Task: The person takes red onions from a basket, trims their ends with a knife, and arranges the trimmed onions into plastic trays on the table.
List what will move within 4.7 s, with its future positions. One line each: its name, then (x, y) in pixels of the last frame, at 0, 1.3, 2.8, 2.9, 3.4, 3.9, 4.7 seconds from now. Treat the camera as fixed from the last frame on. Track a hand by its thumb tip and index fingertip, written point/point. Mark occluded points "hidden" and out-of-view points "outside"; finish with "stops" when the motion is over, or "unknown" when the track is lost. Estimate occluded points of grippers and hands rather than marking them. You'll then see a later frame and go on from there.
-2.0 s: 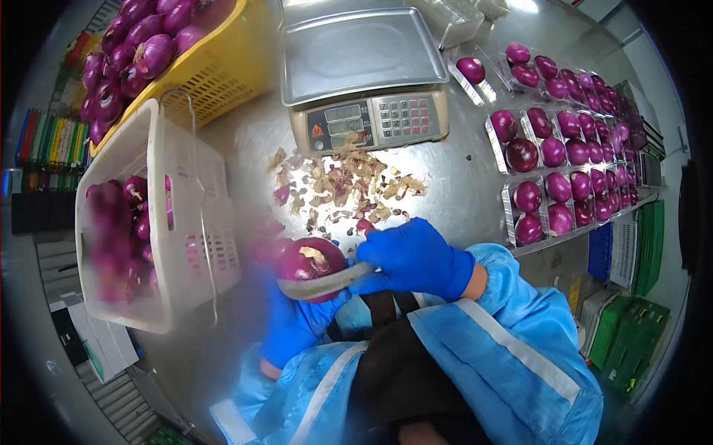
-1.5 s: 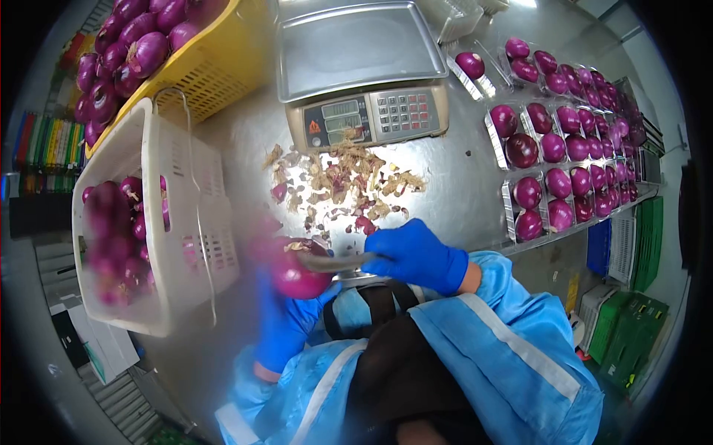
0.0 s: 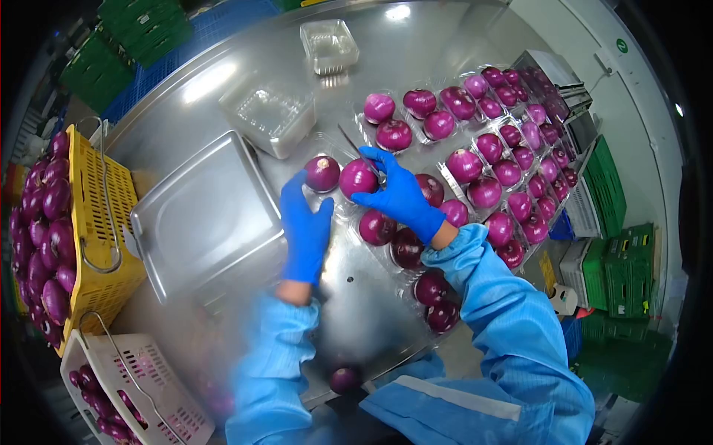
paring knife: (359, 151) (382, 135) (254, 146) (257, 136) (338, 292) (339, 351) (258, 395)
red onion: (322, 174) (328, 161) hidden hidden (338, 156) stops
clear plastic tray: (338, 178) (345, 170) hidden hidden (348, 168) stops
clear plastic tray: hidden hidden (259, 106) (258, 109) (356, 271) (336, 335) (338, 335)
pile of onion trimmings: (226, 400) (226, 400) (226, 400) (226, 400) (244, 350) (204, 370) (220, 361)
left hand: (328, 202)/(302, 173) (329, 197)/(308, 161) (315, 382)/(295, 359) (305, 395)/(283, 376) (311, 351)/(307, 330) (254, 412)/(242, 398) (145, 407)/(134, 392)
right hand: (354, 199)/(369, 150) (387, 153)/(389, 128) (263, 141)/(263, 131) (261, 135)/(262, 126) (322, 300)/(324, 284) (343, 371)/(342, 347) (271, 408)/(258, 399)

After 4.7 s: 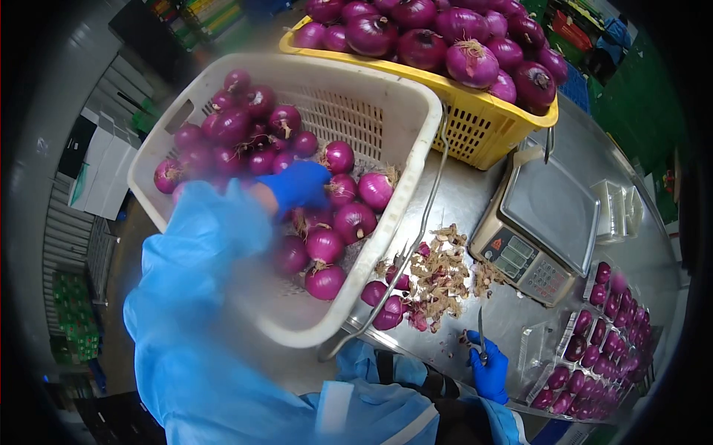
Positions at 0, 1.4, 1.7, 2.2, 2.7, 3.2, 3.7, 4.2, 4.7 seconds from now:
paring knife: (481, 337) (498, 344) (462, 385) (479, 372) (471, 356) (459, 385) (473, 369) (463, 379) (500, 369)
red onion: hidden (451, 316) (469, 393) (456, 379) (449, 361) (440, 355) (442, 367) (446, 369) (448, 364)
left hand: (324, 209)/(327, 185) (467, 362)/(463, 239) (484, 426)/(478, 355) (463, 408)/(469, 347) (457, 381)/(464, 337) (443, 347)/(457, 336) (443, 348)/(455, 351) (443, 349)/(468, 359) (455, 364)/(454, 341)
right hand: (472, 354)/(473, 338) (487, 364)/(494, 345) (477, 401)/(487, 380) (489, 387)/(487, 382) (475, 374)/(470, 372) (469, 397)/(479, 380) (479, 377)/(485, 368) (472, 392)/(480, 381) (494, 386)/(499, 361)

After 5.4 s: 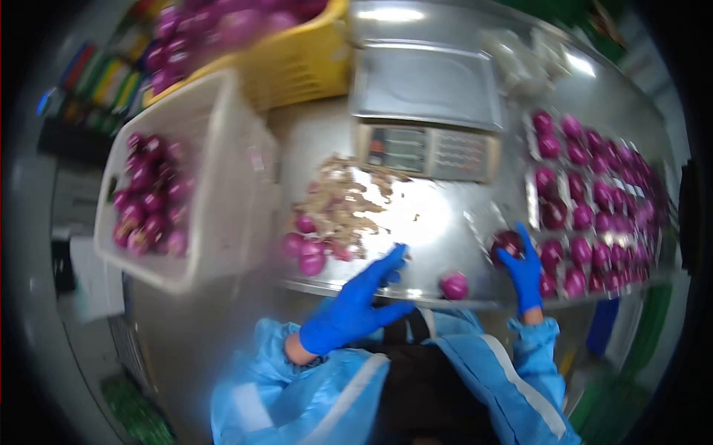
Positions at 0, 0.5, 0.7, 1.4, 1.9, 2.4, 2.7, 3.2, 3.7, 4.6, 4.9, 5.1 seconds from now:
paring knife: (459, 243) (492, 233) (429, 242) (388, 248) (294, 235) (360, 280) (364, 278) (343, 299) (416, 252) (507, 267) (533, 265) (596, 294)
clear plastic tray: (492, 231) (492, 231) (492, 231) (492, 231) (492, 231) (492, 231) (492, 231) (492, 231) (492, 231) (490, 229) (515, 234) (595, 249)
red onion: (507, 247) (507, 246) (507, 246) (507, 246) (507, 246) (507, 246) (507, 246) (507, 246) (507, 246) (496, 243) (520, 249) (594, 264)
red onion: hidden (208, 157) (208, 157) (217, 155) (163, 175) (307, 277) (320, 268) (339, 291) (355, 271) (480, 214) (509, 220) (590, 229)
left hand: (405, 308)/(402, 250) (119, 211)/(120, 195) (165, 174)/(164, 166) (226, 161)/(218, 139) (167, 231)/(180, 142) (295, 308)/(312, 241) (298, 267)/(325, 251) (294, 276)/(346, 274) (340, 269)/(344, 243) (446, 205)/(449, 197) (482, 222)/(486, 204) (569, 243)/(574, 212)
right hand: (500, 253)/(518, 226) (482, 236)/(484, 217) (407, 251)/(408, 236) (377, 255)/(377, 243) (301, 248)/(301, 218) (376, 291)/(380, 279) (384, 291)/(395, 280) (366, 313)/(378, 293) (419, 272)/(418, 265) (497, 265)/(506, 262) (516, 272)/(529, 263) (585, 287)/(588, 290)

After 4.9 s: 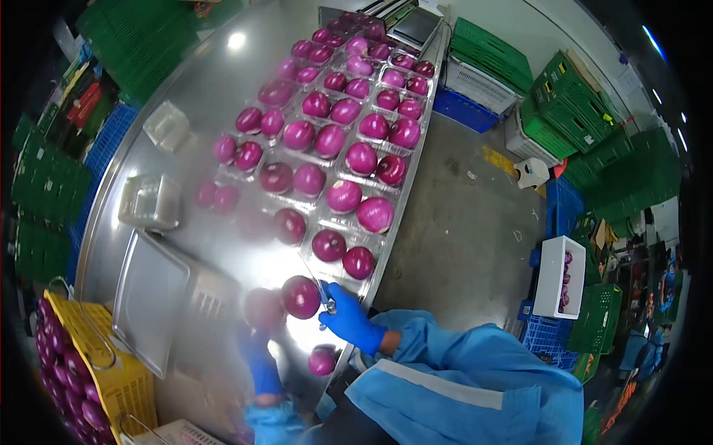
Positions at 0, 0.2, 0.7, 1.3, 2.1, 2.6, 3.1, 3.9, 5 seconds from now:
paring knife: (321, 289) (382, 220) (449, 100) (435, 89) (167, 279) (147, 213) (149, 200) (156, 197) (201, 427)
clear plastic tray: (282, 301) (313, 228) (410, 77) (413, 63) hidden hidden hidden hidden hidden
red onion: (301, 297) (338, 224) (426, 85) (427, 71) hidden hidden hidden hidden hidden
red onion: (264, 308) (288, 231) (397, 73) (402, 57) hidden hidden hidden hidden hidden
stack of clear plastic trays: (149, 201) (149, 201) (149, 201) (149, 201) (149, 201) (141, 203) (147, 195) (150, 188) (180, 397)
left hand: (262, 330)/(249, 316) (282, 287)/(259, 255) (305, 278)/(301, 267) (298, 270)/(301, 263) (279, 424)/(264, 417) outside (226, 401)/(206, 400) (188, 347)/(143, 357) (253, 409)/(227, 408)
right hand: (318, 316)/(317, 293) (362, 244)/(369, 234) (438, 95)/(440, 92) (439, 71)/(437, 73) (172, 285)/(151, 272) (160, 217)/(147, 202) (166, 201)/(158, 194) (169, 200)/(158, 190) (191, 401)/(173, 413)

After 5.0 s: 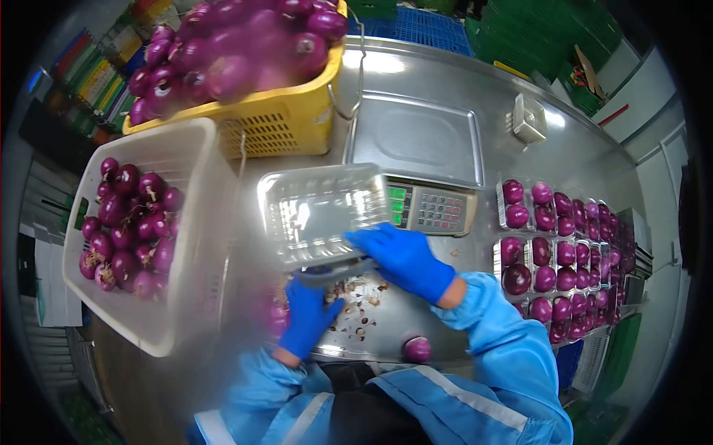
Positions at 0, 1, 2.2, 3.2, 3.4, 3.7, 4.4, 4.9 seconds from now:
paring knife: (340, 273) hidden (362, 326) (354, 306) (333, 313) (299, 369) (361, 327) (312, 368)
stack of clear plastic trays: (325, 215) (278, 193) (283, 198) stops
red onion: hidden hidden (215, 216) (154, 183) (163, 280) (280, 367) (288, 369) (288, 338)
left hand: (340, 302)/(326, 272) (304, 353)/(296, 329) (177, 254)/(176, 238) (163, 195)/(150, 164) (173, 296)/(158, 236) (281, 402)/(277, 334) (297, 394)/(291, 340) (254, 333)/(295, 325)
right hand: (375, 252)/(350, 232) (298, 230)/(285, 214) (360, 338)/(363, 323) (347, 326)/(350, 316) (336, 329)/(334, 318) (324, 376)/(340, 361) (373, 340)/(367, 342) (332, 375)/(345, 358)

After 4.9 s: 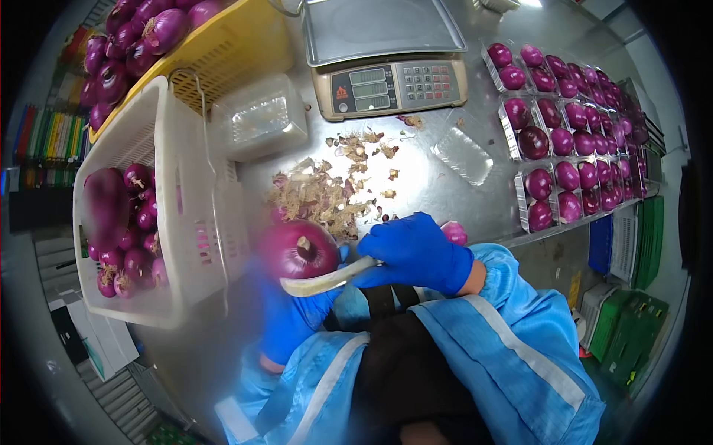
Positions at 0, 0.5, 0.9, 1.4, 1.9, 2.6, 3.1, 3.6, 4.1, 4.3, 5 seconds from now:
paring knife: (332, 278) (358, 239) (442, 214) (482, 147) (383, 204) (379, 217) (373, 222) (368, 214) (332, 301) (336, 289) (333, 279)
red onion: (300, 255) (303, 260) (406, 218) (484, 161) stops
red onion: hidden hidden hidden hidden (136, 240) (179, 220) (155, 216) (122, 211) (293, 276) (319, 296) (306, 271)
left hand: (258, 259)/(304, 238) (268, 259)/(315, 245) (359, 225)/(406, 233) (286, 309)/(300, 268) (116, 233)/(116, 218) (176, 242)/(177, 231) (199, 255)/(195, 239) (123, 231)/(113, 201) (264, 299)/(288, 245) (296, 320)/(325, 259) (256, 269)/(300, 247)
right hand: (357, 280)/(367, 255) (375, 262)/(378, 242) (414, 247)/(410, 180) (486, 175)/(496, 136) (375, 210)/(371, 205) (370, 235)/(367, 227) (369, 235)/(370, 220) (372, 232)/(369, 213) (361, 310)/(352, 275) (363, 300)/(366, 269) (354, 292)/(365, 265)

